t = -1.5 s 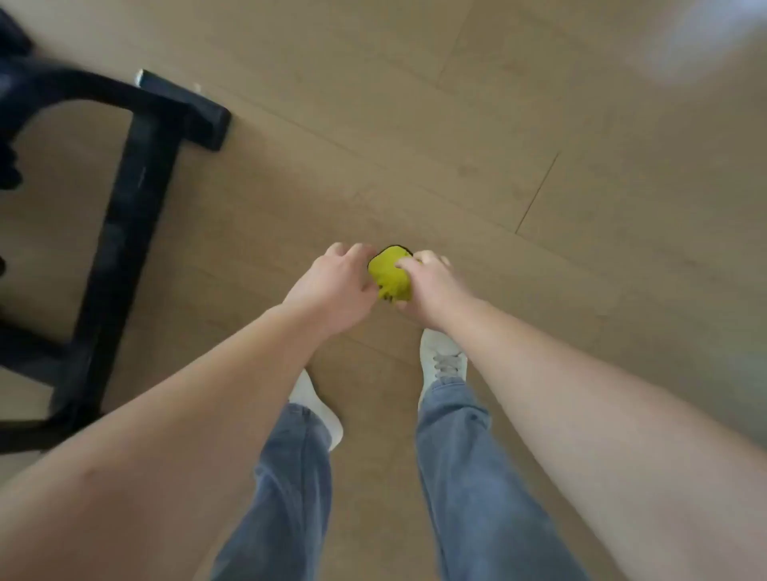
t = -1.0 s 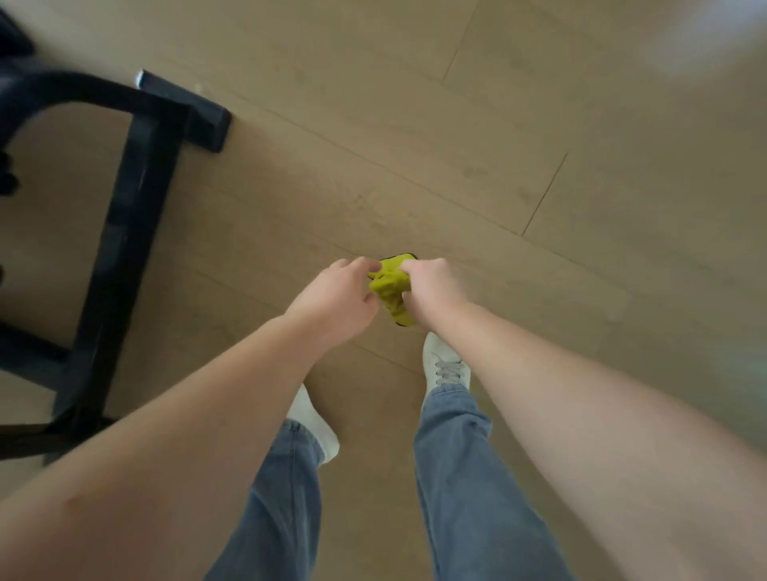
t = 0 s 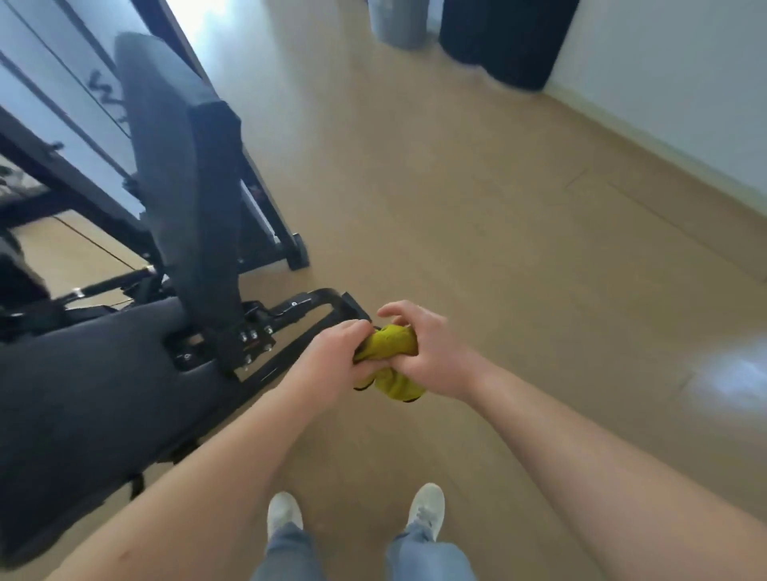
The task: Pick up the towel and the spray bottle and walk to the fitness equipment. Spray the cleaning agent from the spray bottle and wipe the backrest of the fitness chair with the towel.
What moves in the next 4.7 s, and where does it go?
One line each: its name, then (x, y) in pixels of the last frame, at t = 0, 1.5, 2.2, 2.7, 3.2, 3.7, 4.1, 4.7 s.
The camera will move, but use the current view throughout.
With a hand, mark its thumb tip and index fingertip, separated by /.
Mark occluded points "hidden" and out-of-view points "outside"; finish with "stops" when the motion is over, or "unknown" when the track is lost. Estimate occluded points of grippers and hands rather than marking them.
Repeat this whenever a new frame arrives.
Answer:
yellow and black towel: (389, 357) (96, 278) (97, 259) (125, 215) (106, 160) (112, 165) (113, 165) (134, 175)
white spray bottle: hidden (142, 314) (101, 278) (148, 250) (127, 191) (132, 180) (142, 209) (191, 260)
left hand: (389, 361)/(373, 351) (38, 272)/(76, 275) (83, 239)/(101, 237) (78, 188)/(129, 198) (70, 131)/(94, 131) (67, 137)/(95, 137) (47, 126)/(108, 144) (87, 151)/(105, 140)
right hand: (387, 358)/(377, 316) (84, 299)/(99, 281) (69, 257)/(56, 229) (114, 203)/(135, 169) (80, 138)/(109, 120) (79, 123)/(120, 107) (96, 149)/(133, 134) (143, 196)/(172, 180)

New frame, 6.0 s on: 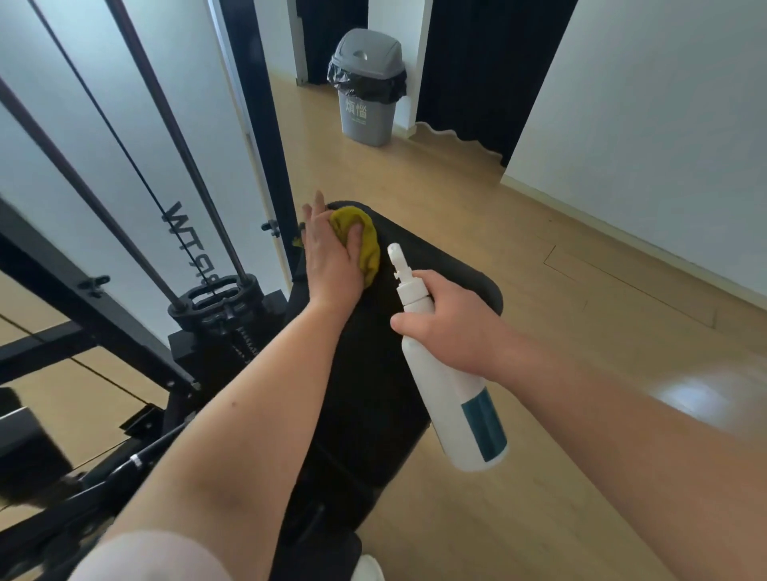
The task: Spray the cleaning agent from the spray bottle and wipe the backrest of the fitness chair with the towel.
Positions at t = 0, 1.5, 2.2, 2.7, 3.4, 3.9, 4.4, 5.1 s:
yellow and black towel: (356, 243) (391, 279) (396, 260) (431, 350) (333, 266) (258, 309) (260, 325) (334, 367)
white spray bottle: (446, 374) (481, 382) (507, 404) (533, 435) (426, 400) (349, 404) (354, 423) (479, 507)
left hand: (354, 221)/(341, 212) (439, 314)/(437, 302) (405, 261)/(392, 226) (485, 380)/(471, 340) (320, 250)/(319, 251) (228, 294)/(236, 294) (222, 304)/(236, 303) (298, 344)/(309, 345)
right hand: (395, 313)/(401, 283) (425, 325)/(420, 291) (456, 335)/(459, 316) (477, 370)/(472, 337) (371, 349)/(372, 314) (296, 361)/(308, 335) (304, 373)/(322, 361) (417, 447)/(432, 436)

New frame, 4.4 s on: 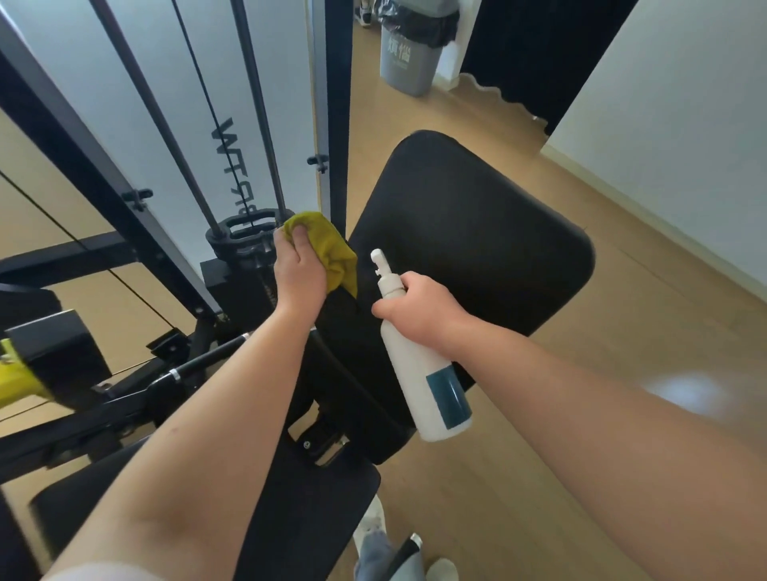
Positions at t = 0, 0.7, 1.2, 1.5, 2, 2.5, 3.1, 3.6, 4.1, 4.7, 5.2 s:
yellow and black towel: (326, 252) (405, 301) (489, 338) (462, 302) (388, 211) (456, 298) (420, 205) (496, 360) (361, 377) (314, 340) (360, 391)
white spray bottle: (418, 358) (542, 449) (568, 448) (567, 421) (493, 369) (548, 392) (546, 393) (582, 466) (455, 451) (404, 413) (477, 479)
left hand: (293, 224)/(303, 226) (376, 272)/(381, 277) (505, 346)/(505, 326) (474, 302)/(446, 262) (374, 190)/(354, 179) (499, 342)/(491, 282) (425, 192)/(390, 169) (508, 368)/(494, 321) (351, 352)/(338, 335) (298, 317)/(287, 307) (348, 365)/(340, 352)
right hand: (374, 304)/(388, 295) (487, 387)/(500, 379) (515, 371)/(520, 350) (507, 355)/(506, 333) (443, 310)/(448, 288) (496, 322)/(497, 299) (498, 322)/(501, 305) (523, 389)/(524, 365) (403, 406)/(405, 378) (360, 373)/(371, 359) (432, 426)/(442, 413)

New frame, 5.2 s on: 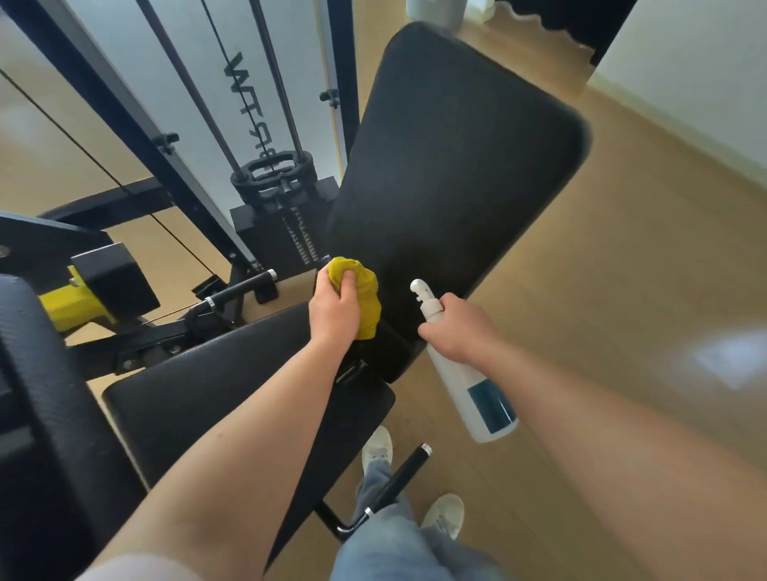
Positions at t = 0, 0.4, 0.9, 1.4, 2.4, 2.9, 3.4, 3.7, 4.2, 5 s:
yellow and black towel: (358, 295) (359, 315) (324, 303) (300, 280) (363, 260) (465, 202) (463, 283) (474, 262) (477, 232) (408, 319)
white spray bottle: (466, 371) (471, 403) (407, 360) (369, 319) (471, 366) (531, 358) (553, 390) (548, 387) (527, 371) (459, 391)
left hand: (345, 268)/(340, 261) (344, 288)/(338, 283) (303, 279)/(299, 277) (280, 256)/(277, 253) (340, 228)/(340, 215) (450, 177)/(434, 160) (476, 286)/(470, 284) (493, 261)/(485, 259) (502, 239)/(483, 236) (420, 311)/(382, 296)
right hand: (425, 325)/(436, 315) (423, 359)/(433, 343) (368, 325)/(379, 318) (331, 286)/(344, 270) (420, 322)/(436, 312) (485, 295)/(497, 262) (516, 326)/(521, 304) (509, 323)/(513, 298) (495, 309)/(503, 286) (419, 341)/(423, 320)

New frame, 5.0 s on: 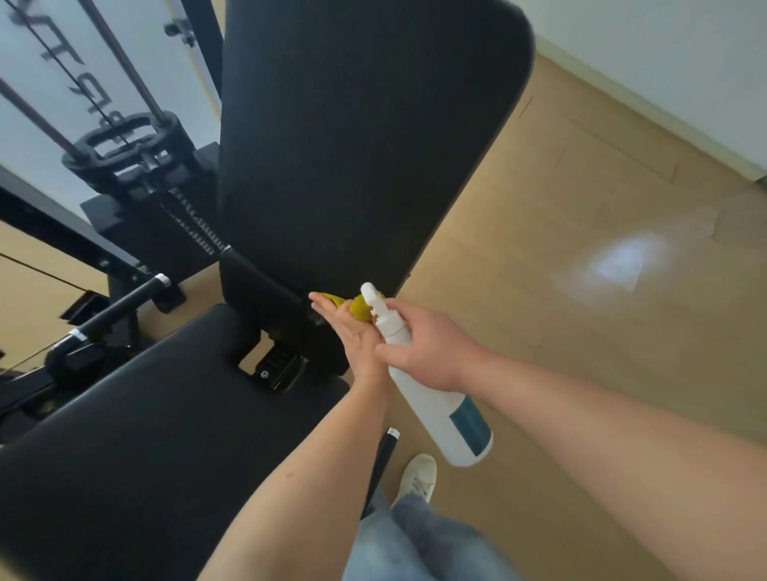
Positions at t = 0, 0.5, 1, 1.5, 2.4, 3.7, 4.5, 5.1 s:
yellow and black towel: (350, 308) (264, 220) (272, 243) (301, 271) (347, 255) (382, 134) (338, 191) (304, 185)
white spray bottle: (429, 386) (357, 333) (371, 323) (355, 314) (434, 324) (474, 308) (456, 316) (411, 304)
left hand: (362, 296)/(313, 287) (249, 201)/(207, 215) (269, 228)/(228, 233) (321, 258)/(260, 258) (381, 257)/(376, 266) (414, 133)/(389, 126) (363, 179)/(350, 177) (355, 197)/(307, 143)
right hand: (371, 338)/(369, 310) (301, 298)/(297, 264) (322, 283)/(317, 260) (298, 278)/(294, 249) (378, 290)/(371, 246) (420, 254)/(422, 202) (397, 271)/(395, 222) (353, 266)/(344, 213)

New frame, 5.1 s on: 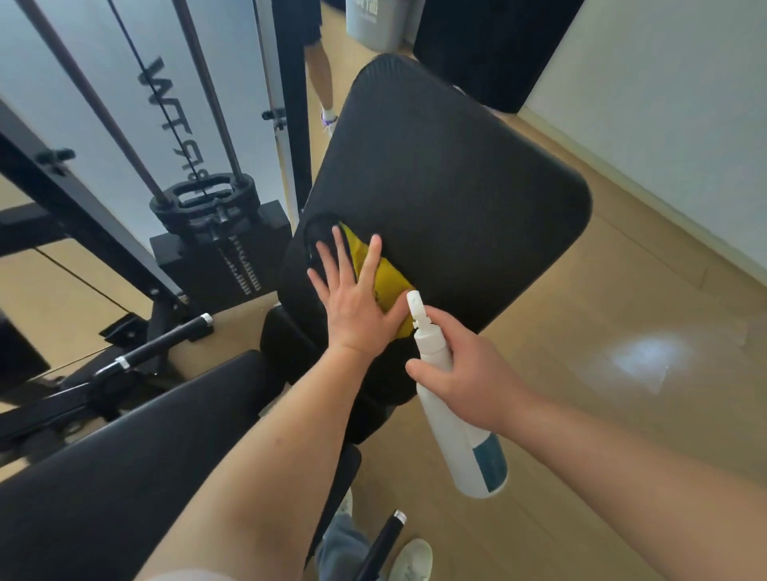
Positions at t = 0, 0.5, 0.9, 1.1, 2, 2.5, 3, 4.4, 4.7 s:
yellow and black towel: (366, 271) (357, 189) (362, 210) (372, 295) (450, 245) (463, 227) (393, 350) (537, 233) (486, 271)
white spray bottle: (455, 407) (421, 378) (454, 399) (464, 407) (543, 401) (528, 415) (513, 460) (565, 444) (556, 448)
left hand: (409, 288)/(374, 236) (371, 157)/(345, 116) (387, 205)/(354, 161) (402, 297)/(370, 255) (498, 271)/(494, 214) (516, 257)/(497, 203) (417, 337)/(389, 299) (554, 272)/(574, 253) (507, 317)/(505, 313)
right hand: (405, 360)/(405, 312) (376, 332)/(378, 285) (407, 347)/(414, 303) (412, 352)/(419, 311) (500, 348)/(509, 294) (506, 366)/(524, 314) (485, 403)/(501, 350) (547, 381)/(563, 334) (539, 389)/(553, 345)

